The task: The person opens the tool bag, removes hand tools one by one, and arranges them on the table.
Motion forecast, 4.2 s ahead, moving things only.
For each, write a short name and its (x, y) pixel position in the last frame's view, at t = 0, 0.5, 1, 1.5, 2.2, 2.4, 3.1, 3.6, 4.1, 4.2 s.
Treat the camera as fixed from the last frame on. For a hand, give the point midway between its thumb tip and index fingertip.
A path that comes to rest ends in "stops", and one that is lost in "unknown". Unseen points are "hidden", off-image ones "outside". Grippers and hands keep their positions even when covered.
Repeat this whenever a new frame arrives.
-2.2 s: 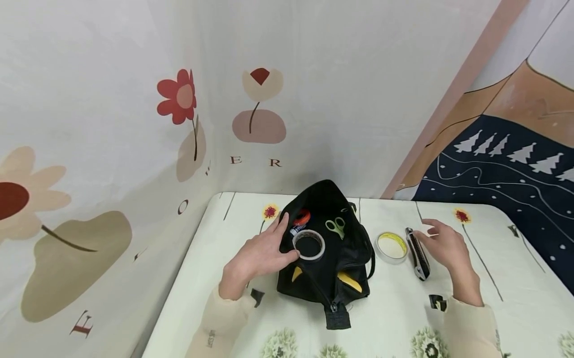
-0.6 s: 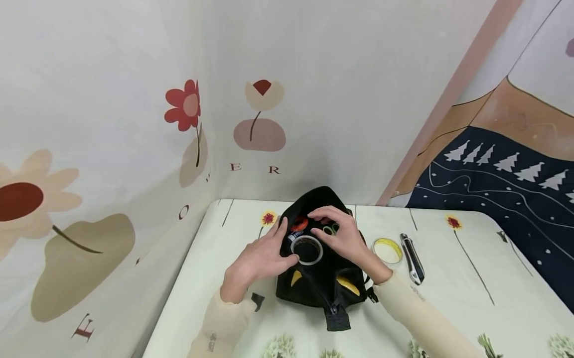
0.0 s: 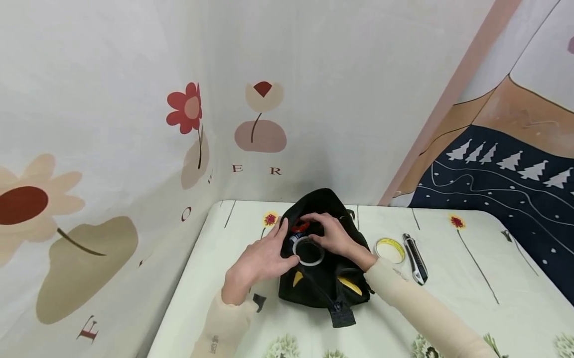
red tape roll: (301, 226) (301, 226) (305, 228) (309, 231) (313, 234) (315, 234) (334, 232) (364, 227) (397, 221) (398, 221)
right hand: (298, 228) (295, 229) (297, 228) (296, 232) (299, 234) (300, 234) (320, 232) (352, 227) (384, 218) (386, 218)

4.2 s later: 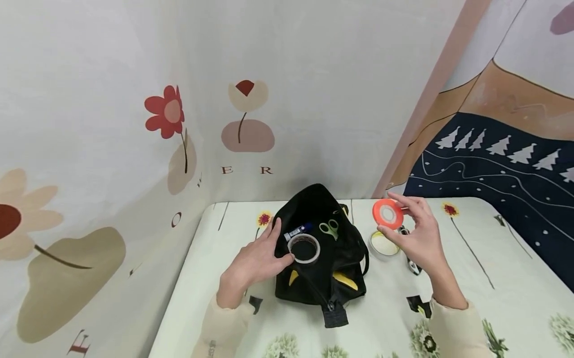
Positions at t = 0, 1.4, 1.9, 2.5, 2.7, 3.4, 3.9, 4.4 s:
red tape roll: (387, 214) (442, 210) (435, 220) (429, 233) (428, 237) (425, 242) stops
right hand: (377, 212) (430, 205) (423, 216) (420, 230) (419, 234) (418, 239) (422, 235) (421, 217)

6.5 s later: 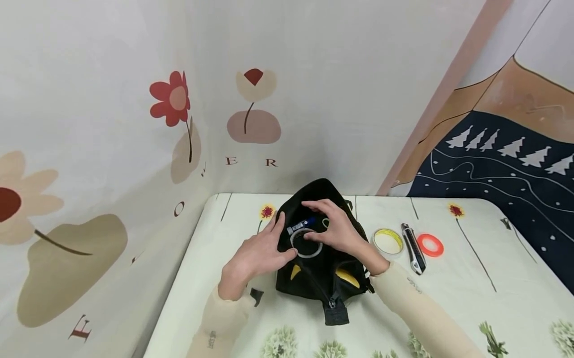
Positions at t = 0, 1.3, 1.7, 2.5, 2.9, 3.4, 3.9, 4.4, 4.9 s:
white tape roll: (307, 243) (306, 243) (306, 241) (315, 236) (321, 233) (332, 231) (341, 230) (368, 218) (399, 209)
right hand: (296, 220) (296, 244) (297, 242) (306, 236) (310, 232) (322, 231) (332, 228) (360, 217) (391, 208)

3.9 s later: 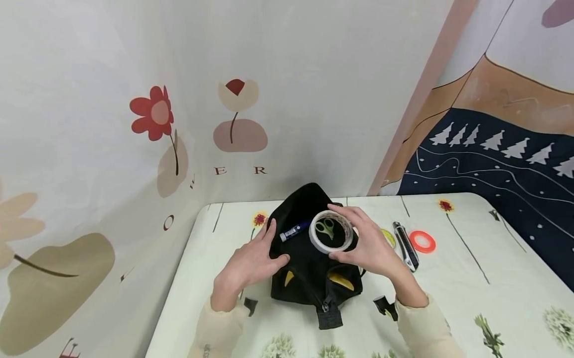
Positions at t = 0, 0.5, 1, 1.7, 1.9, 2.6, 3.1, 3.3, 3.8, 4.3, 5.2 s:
white tape roll: (331, 233) (356, 219) (386, 208) (434, 205) (446, 207) (457, 224) (455, 236) (455, 238) (456, 241) stops
right hand: (322, 231) (349, 219) (379, 207) (428, 202) (441, 203) (454, 221) (453, 233) (452, 235) (454, 239) (461, 219) (390, 196)

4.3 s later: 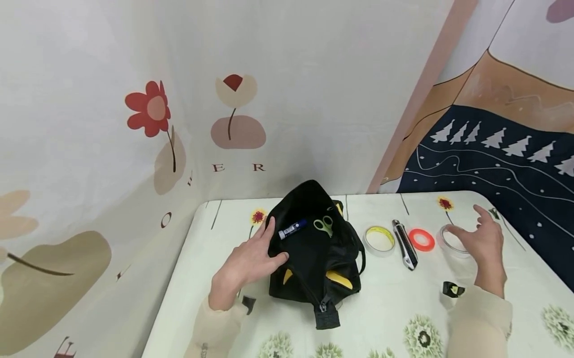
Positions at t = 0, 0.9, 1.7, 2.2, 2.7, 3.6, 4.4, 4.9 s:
right hand: (461, 218) (389, 194) (307, 223) (290, 231) (287, 230) (285, 229) (285, 237) (288, 239)

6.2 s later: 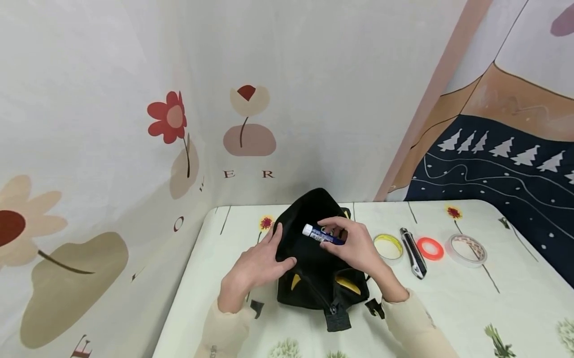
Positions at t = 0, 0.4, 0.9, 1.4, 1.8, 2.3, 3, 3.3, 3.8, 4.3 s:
blue and white glue stick: (322, 236) (331, 231) (363, 217) (424, 202) (452, 202) (464, 201) (498, 213) (502, 224) (505, 244) (495, 248)
right hand: (312, 236) (321, 231) (356, 217) (420, 204) (449, 202) (461, 201) (498, 214) (500, 226) (506, 247) (497, 251)

